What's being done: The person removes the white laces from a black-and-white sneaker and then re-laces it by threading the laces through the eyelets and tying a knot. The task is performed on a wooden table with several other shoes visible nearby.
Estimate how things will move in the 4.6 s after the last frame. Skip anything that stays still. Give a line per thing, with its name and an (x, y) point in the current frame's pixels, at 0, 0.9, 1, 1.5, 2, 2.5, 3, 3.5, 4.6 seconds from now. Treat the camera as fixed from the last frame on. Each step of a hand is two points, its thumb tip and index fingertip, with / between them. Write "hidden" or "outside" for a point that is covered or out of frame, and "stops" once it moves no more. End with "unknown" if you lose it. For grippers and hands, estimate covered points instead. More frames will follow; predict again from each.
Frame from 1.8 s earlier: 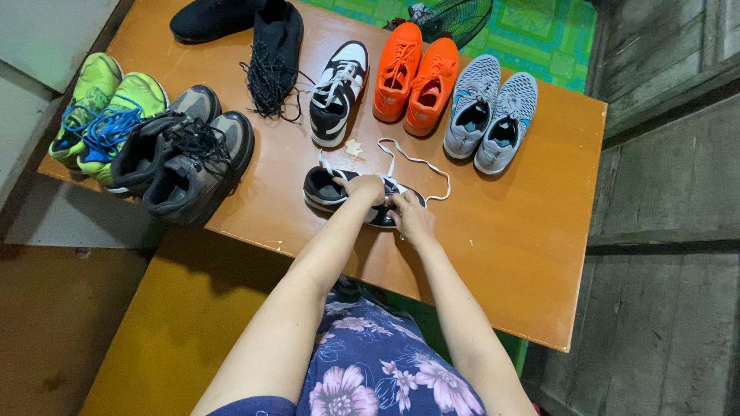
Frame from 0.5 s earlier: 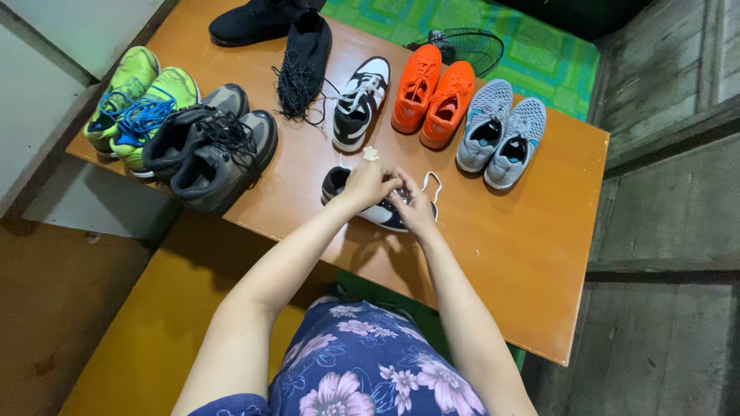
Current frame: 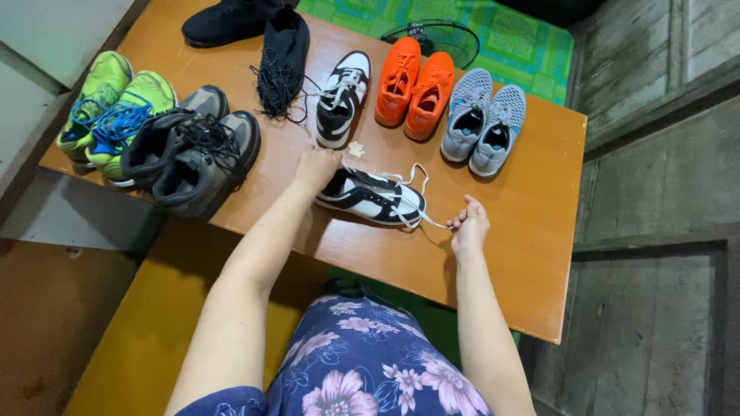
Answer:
white shoelace: (414, 203) (418, 188) (418, 189) (419, 188) (417, 188) (417, 190) (399, 188) (374, 175) (411, 198)
left hand: (338, 164)/(334, 163) (408, 180)/(414, 182) (410, 186)/(416, 189) (416, 206)/(419, 206) (412, 192)/(416, 188) (411, 195)/(415, 193) (361, 135)/(363, 138) (299, 106)/(300, 111) (407, 204)/(402, 196)
right hand: (474, 202)/(466, 199) (431, 194)/(430, 185) (435, 190)/(435, 180) (428, 189)/(428, 180) (420, 196)/(426, 192) (417, 200)/(420, 199) (408, 212)/(409, 204) (409, 203)/(412, 199) (411, 200)/(405, 200)

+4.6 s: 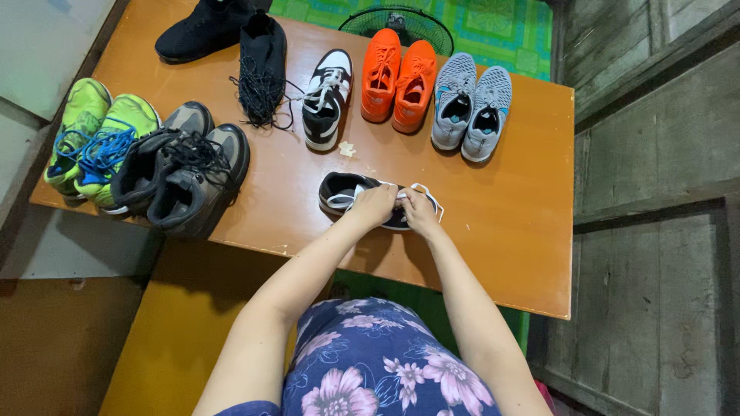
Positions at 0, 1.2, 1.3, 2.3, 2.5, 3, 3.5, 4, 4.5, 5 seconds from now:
black-and-white sneaker: (368, 202) (368, 204) (370, 203) (373, 191) (372, 190) (364, 185) (372, 191) stops
white shoelace: (400, 195) (381, 215) (383, 216) (366, 160) (388, 184) (406, 240) (395, 156) (423, 169) (394, 185) (398, 161)
left hand: (396, 201)/(390, 194) (379, 188)/(377, 197) (380, 188)/(378, 197) (340, 123)/(348, 131) (381, 153)/(385, 159) (410, 204)/(412, 215) (381, 101)/(385, 109) (425, 122)/(428, 132) (392, 160)/(384, 167) (394, 128)/(387, 130)
right hand: (400, 197)/(395, 197) (416, 211)/(404, 203) (418, 213)/(419, 197) (396, 220)/(413, 184) (397, 218)/(411, 189) (398, 209)/(406, 185) (393, 220)/(408, 191) (389, 218)/(396, 206) (395, 215)/(409, 190) (392, 191)/(402, 185)

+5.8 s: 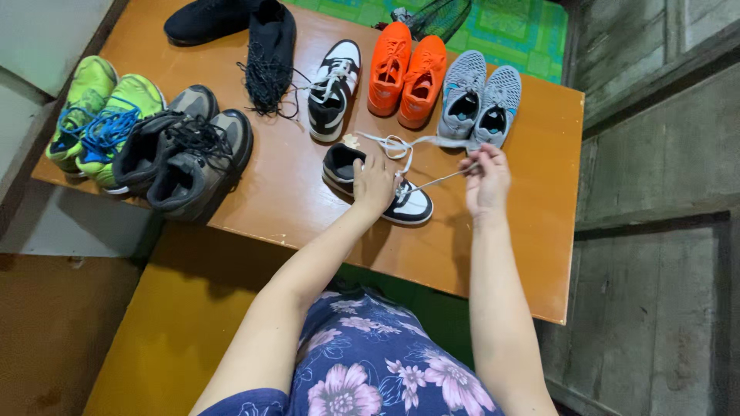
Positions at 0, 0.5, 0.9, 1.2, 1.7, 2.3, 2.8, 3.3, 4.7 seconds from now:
white shoelace: (422, 156) (446, 200) (445, 203) (439, 193) (423, 204) (394, 187) (390, 181) (362, 167) (399, 191)
left hand: (399, 180)/(389, 172) (405, 164)/(395, 159) (410, 170)/(399, 167) (395, 181)/(392, 176) (397, 175)/(400, 164) (387, 176)/(372, 175) (365, 183)/(366, 179) (293, 122)/(294, 118) (398, 154)/(404, 156)
right hand: (484, 154)/(485, 148) (559, 179)/(560, 171) (508, 157)/(506, 147) (530, 139)/(532, 128) (455, 178)/(452, 168) (398, 225)/(412, 183) (389, 220)/(409, 184) (390, 216)/(415, 182) (427, 217)/(423, 212)

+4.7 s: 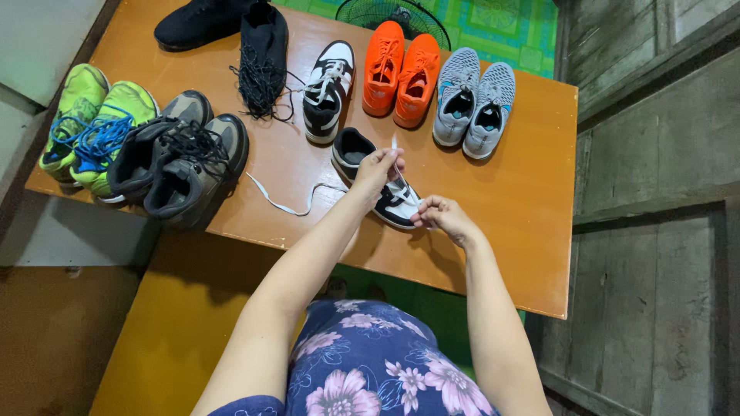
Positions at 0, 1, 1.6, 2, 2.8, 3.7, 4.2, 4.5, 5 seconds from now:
white shoelace: (397, 188) (403, 205) (349, 196) (349, 196) (349, 193) (355, 192) (364, 187) (356, 189) (354, 191)
left hand: (395, 152)/(401, 154) (393, 188)/(395, 185) stops
right hand: (425, 214)/(421, 209) (432, 190)/(429, 183) (409, 187)/(410, 183) (407, 186)/(407, 183) (406, 185)/(402, 181) (417, 175)/(411, 174) (414, 184)/(417, 174) (410, 186)/(408, 180) (407, 187)/(405, 179)

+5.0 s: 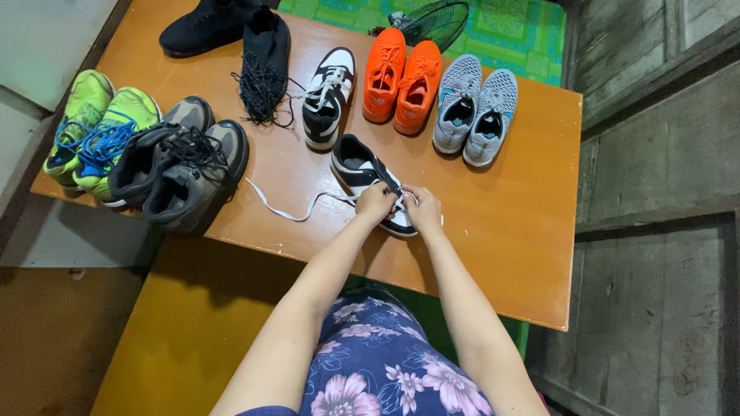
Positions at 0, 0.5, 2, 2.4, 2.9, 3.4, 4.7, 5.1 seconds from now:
white shoelace: (353, 199) (378, 192) (369, 183) (321, 176) (321, 185) (320, 187) (366, 181) (397, 172)
left hand: (394, 195)/(392, 196) (378, 186)/(379, 191) (306, 156)/(311, 159) (200, 150)/(212, 154) (359, 188)/(359, 179) (356, 178)/(358, 174) (361, 164)/(364, 170) (337, 153)/(344, 154)
right hand: (406, 195)/(405, 186) (400, 204)/(407, 185) (401, 212)/(410, 192) (402, 211)/(408, 190) (400, 212)/(407, 192) (400, 211)/(406, 191) (393, 204)/(397, 177) (457, 178)/(450, 178)

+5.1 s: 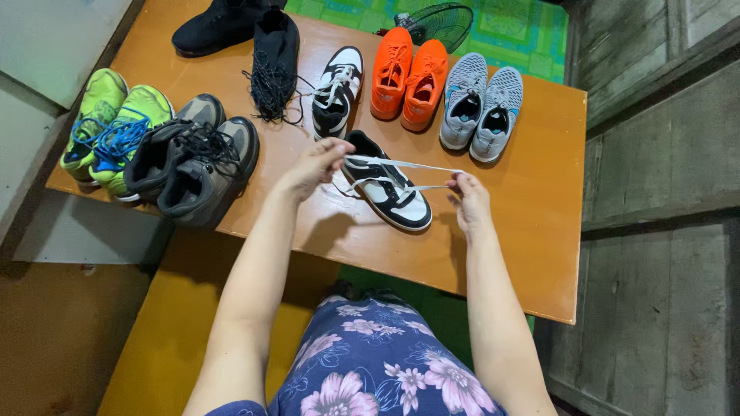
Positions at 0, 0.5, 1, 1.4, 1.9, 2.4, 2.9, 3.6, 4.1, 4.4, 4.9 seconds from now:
white shoelace: (402, 169) (410, 182) (437, 189) (445, 197) (441, 191) (424, 209) (405, 201) (413, 195) (412, 190) (410, 192) (405, 198)
left hand: (344, 148)/(350, 149) (335, 170)/(345, 168) (390, 163)/(389, 153) (436, 199)/(433, 198) (407, 179)/(408, 182) (383, 188)/(392, 181) (389, 192)/(396, 188) (397, 189)/(398, 193) (398, 189)/(397, 190) (394, 190)/(396, 190) (397, 206)/(397, 194)
right hand: (462, 176)/(455, 176) (480, 189)/(476, 186) (498, 177)/(493, 169) (544, 194)/(538, 184) (599, 236)/(588, 222) (534, 183)/(527, 185) (408, 203)/(410, 201) (405, 201)/(408, 201) (398, 199)/(402, 199) (399, 206)/(399, 201) (405, 203)/(406, 197)

